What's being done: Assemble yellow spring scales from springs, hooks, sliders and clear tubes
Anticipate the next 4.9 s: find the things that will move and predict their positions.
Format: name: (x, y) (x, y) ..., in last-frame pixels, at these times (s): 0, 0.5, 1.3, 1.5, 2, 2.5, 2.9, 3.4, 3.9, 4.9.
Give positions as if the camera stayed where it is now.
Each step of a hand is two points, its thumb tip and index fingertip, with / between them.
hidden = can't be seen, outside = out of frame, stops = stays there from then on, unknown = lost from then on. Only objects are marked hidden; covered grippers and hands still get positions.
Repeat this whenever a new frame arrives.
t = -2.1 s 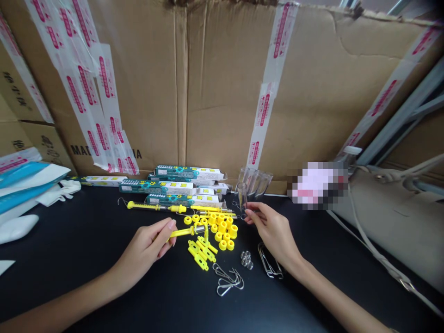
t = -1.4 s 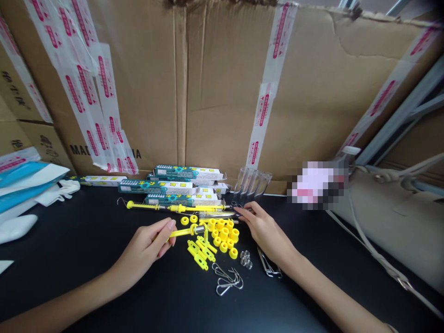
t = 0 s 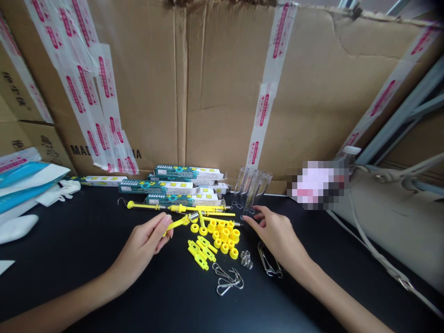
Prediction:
yellow slider rod with spring and cap: (178, 223) (173, 212) (174, 214) (174, 214) (171, 214) (169, 214) (166, 204) (157, 198) (162, 201) (168, 207)
assembled yellow spring scale: (157, 207) (157, 207) (157, 207) (157, 207) (157, 207) (157, 207) (153, 209) (130, 210) stops
left hand: (173, 217)/(168, 239) (170, 215)/(166, 232) (172, 215)/(168, 232) (172, 216)/(168, 233) (172, 218)/(165, 233) (170, 218)/(166, 230) (166, 213)/(162, 208) (142, 207)/(148, 211) (150, 208)/(151, 210) (146, 212)/(158, 213)
right hand: (248, 214)/(251, 208) (232, 262)/(231, 229) (237, 255)/(224, 246) (237, 255)/(224, 250) (212, 238)/(204, 241) (206, 223)/(192, 223) (193, 228)/(177, 222) unknown

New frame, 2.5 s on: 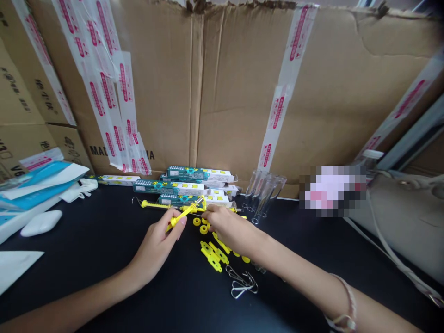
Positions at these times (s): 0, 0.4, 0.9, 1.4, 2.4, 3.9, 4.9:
yellow slider rod with spring and cap: (183, 214) (179, 204) (169, 198) (174, 200) (180, 207) (186, 207) (187, 208)
assembled yellow spring scale: (165, 206) (167, 208) (145, 209) stops
left hand: (184, 218)/(180, 229) (179, 213)/(175, 208) (156, 206)/(161, 210) (163, 207)/(165, 209) (161, 211)/(171, 212) (188, 228)/(183, 217) (190, 227)/(182, 219)
right hand: (218, 224)/(204, 224) (206, 229)/(190, 222) unknown

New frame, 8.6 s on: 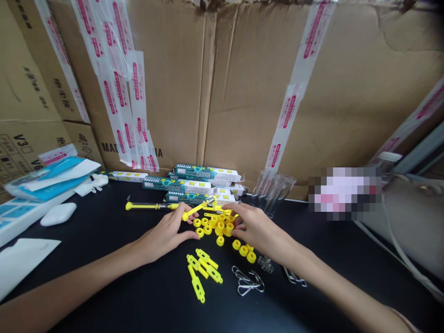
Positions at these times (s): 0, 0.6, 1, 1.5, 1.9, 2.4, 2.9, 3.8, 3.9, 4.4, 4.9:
yellow slider rod with spring and cap: (196, 209) (195, 208) (195, 208) (195, 209) (196, 208) (195, 208) (196, 208) (200, 220) (205, 227) (237, 247) (231, 244)
left hand: (200, 235)/(193, 218) (200, 236)/(193, 218) (200, 236)/(193, 218) (200, 236)/(193, 219) (200, 236)/(192, 219) (202, 239)/(193, 219) (203, 238)/(192, 219) (194, 221)/(194, 226) (198, 228)/(198, 232) (212, 255)/(216, 244) (206, 239)/(208, 237)
right hand: (237, 230)/(221, 210) (251, 263)/(242, 235) (242, 252)/(233, 242) (229, 251)/(215, 242) (230, 250)/(221, 241) (234, 247)/(220, 239) (217, 252)/(219, 242) (223, 240)/(231, 211) (225, 241)/(228, 214) (255, 252)/(246, 246) (259, 260)/(253, 240)

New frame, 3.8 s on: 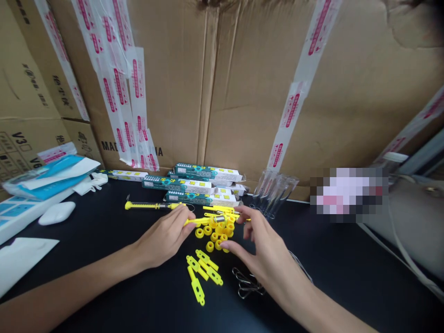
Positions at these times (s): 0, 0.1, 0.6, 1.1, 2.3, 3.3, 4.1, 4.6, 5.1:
yellow slider rod with spring and cap: (201, 221) (206, 228) (238, 249) (231, 246) (227, 258) (258, 253) (276, 258) (274, 257) (292, 239)
bunch of flat yellow tabs: (203, 271) (203, 271) (203, 271) (203, 271) (203, 271) (203, 271) (203, 267) (183, 232) (184, 234)
metal hook: hidden hidden hidden hidden hidden hidden (246, 250) (238, 244) (252, 224)
left hand: (194, 222)/(194, 226) (198, 229)/(198, 233) (212, 257)/(216, 245) (206, 241)/(208, 238) (213, 256)/(213, 243) (215, 277)/(222, 235) (202, 279)/(223, 270) (182, 242)/(196, 234) (186, 247)/(197, 219)
right hand: (224, 241)/(232, 212) (226, 242)/(228, 214) (256, 254)/(247, 247) (260, 263)/(254, 242) (239, 273)/(235, 252) (267, 265)/(261, 282) (275, 262)/(267, 271) (272, 261)/(265, 268) (289, 242)/(279, 245)

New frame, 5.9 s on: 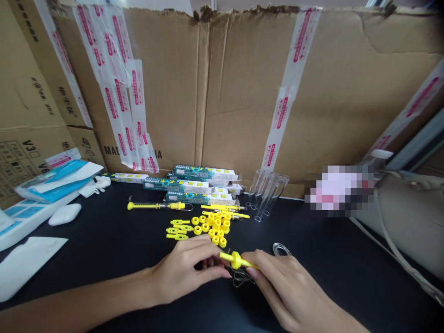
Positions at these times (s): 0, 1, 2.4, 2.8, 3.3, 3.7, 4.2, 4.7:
yellow slider rod with spring and cap: (245, 264) (242, 258) (226, 270) (229, 264) (230, 268) (232, 264) (232, 265) (235, 258)
left hand: (232, 282)/(227, 267) (214, 258)/(216, 243) (213, 273)/(209, 259) (215, 260)/(207, 274) (216, 261)/(214, 272) (211, 257)/(208, 277) (217, 270)/(209, 270) (214, 258)/(208, 277)
right hand: (254, 270)/(242, 273) (240, 261)/(234, 261) (239, 276)/(231, 288) (238, 271)/(230, 269) (237, 274)/(226, 270) (237, 269)/(229, 265) (240, 270)/(235, 286) (238, 254)/(239, 282)

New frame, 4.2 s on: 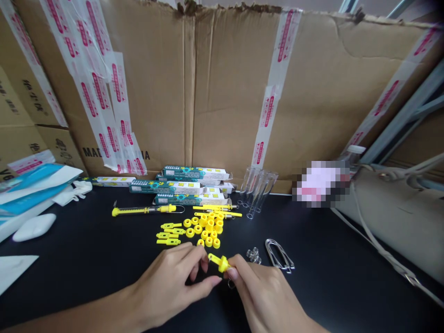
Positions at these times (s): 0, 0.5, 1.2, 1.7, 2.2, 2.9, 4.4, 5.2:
yellow slider rod with spring and cap: (227, 267) (229, 260) (224, 264) (224, 268) (217, 284) (219, 281) (253, 303) (273, 284)
metal hook: (209, 254) (210, 253) (208, 249) (210, 249) (192, 297) (202, 290) (212, 308) (219, 280)
left hand: (211, 273)/(203, 275) (208, 261)/(202, 282) (206, 254)/(195, 284) (207, 246)/(189, 280) (211, 249)/(196, 283) (212, 252)/(200, 272) (223, 267)/(211, 287) (219, 258)/(210, 270)
right hand: (235, 272)/(231, 289) (232, 255)/(234, 284) (223, 267)/(222, 294) (221, 267)/(229, 304) (213, 283)/(226, 319) (219, 283)/(212, 300) (203, 319)/(221, 311) (237, 285)/(240, 285)

